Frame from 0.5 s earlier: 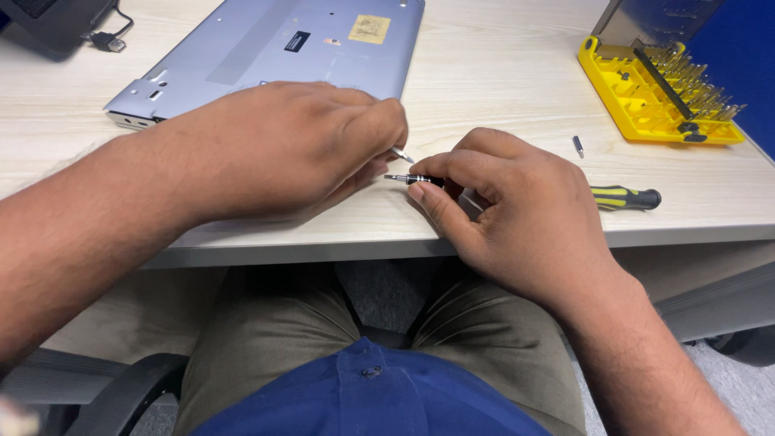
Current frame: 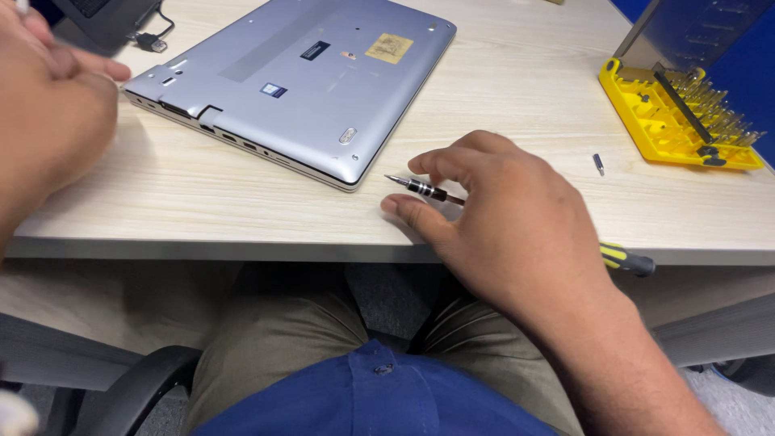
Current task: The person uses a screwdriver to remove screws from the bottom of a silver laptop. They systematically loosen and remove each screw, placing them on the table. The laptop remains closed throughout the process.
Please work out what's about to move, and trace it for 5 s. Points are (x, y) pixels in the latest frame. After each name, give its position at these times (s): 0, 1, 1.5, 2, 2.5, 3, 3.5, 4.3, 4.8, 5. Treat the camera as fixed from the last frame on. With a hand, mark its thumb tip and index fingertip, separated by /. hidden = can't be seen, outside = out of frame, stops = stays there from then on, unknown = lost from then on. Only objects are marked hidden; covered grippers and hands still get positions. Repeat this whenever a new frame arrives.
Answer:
silver laptop: (297, 79) (323, 92) (335, 96) (344, 93) (337, 100) (332, 103) (351, 104) (396, 101) (412, 115) (422, 115)
yellow and black screwdriver: (515, 218) (559, 269) (582, 273) (603, 266) (600, 273) (560, 180) (569, 145) (651, 242) (693, 312) (616, 238)
thin metal tool: (22, 6) (29, 92) (22, 101) hidden hidden hidden hidden hidden (162, 65) (161, 67)
left hand: (94, 71)/(70, 45) (144, 147)/(114, 138) (99, 133)/(154, 156) (77, 131)/(177, 158) (71, 92)/(127, 142) (184, 28)/(200, 45) (194, 45)/(203, 65) (212, 55)/(198, 63) (251, 174)/(160, 99) (243, 171)/(156, 103)
right hand: (398, 210)/(430, 182) (497, 190)/(474, 210) (542, 185)/(497, 184) (577, 176)/(520, 174) (555, 187)/(495, 198) (525, 84)/(482, 110) (538, 27)/(494, 64) (647, 113)/(613, 113) (624, 206)/(612, 194) (605, 256)/(619, 257)

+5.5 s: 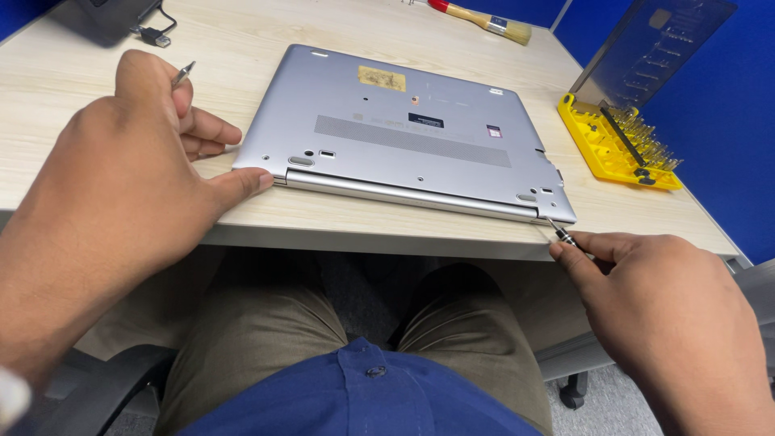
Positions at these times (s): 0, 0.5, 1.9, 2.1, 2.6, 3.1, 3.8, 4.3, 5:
silver laptop: (409, 131) (411, 131) (396, 122) (387, 120) (387, 120) (433, 125) (442, 123) stops
yellow and black screwdriver: (567, 239) (563, 237) (574, 219) (560, 212) (567, 214) (569, 211) (560, 202) (557, 197) (536, 198)
thin metal tool: (182, 75) (177, 82) (571, 131) (505, 91) (415, 34) outside outside outside outside
left hand: (254, 172)/(177, 114) (256, 174)/(177, 120) (534, 194)/(550, 116) (494, 150)/(484, 98) (377, 6)/outside (369, 15)/(342, 8) (371, 11)/outside (365, 11)/(337, 7) outside/(341, 11)
right hand: (560, 249)/(582, 257) (560, 250)/(576, 248) (579, 239)/(584, 228) (571, 230)/(579, 228) (578, 225)/(589, 229) (572, 219)/(580, 221) (565, 212)/(573, 210) (559, 202)/(575, 208) (535, 208)/(551, 213)

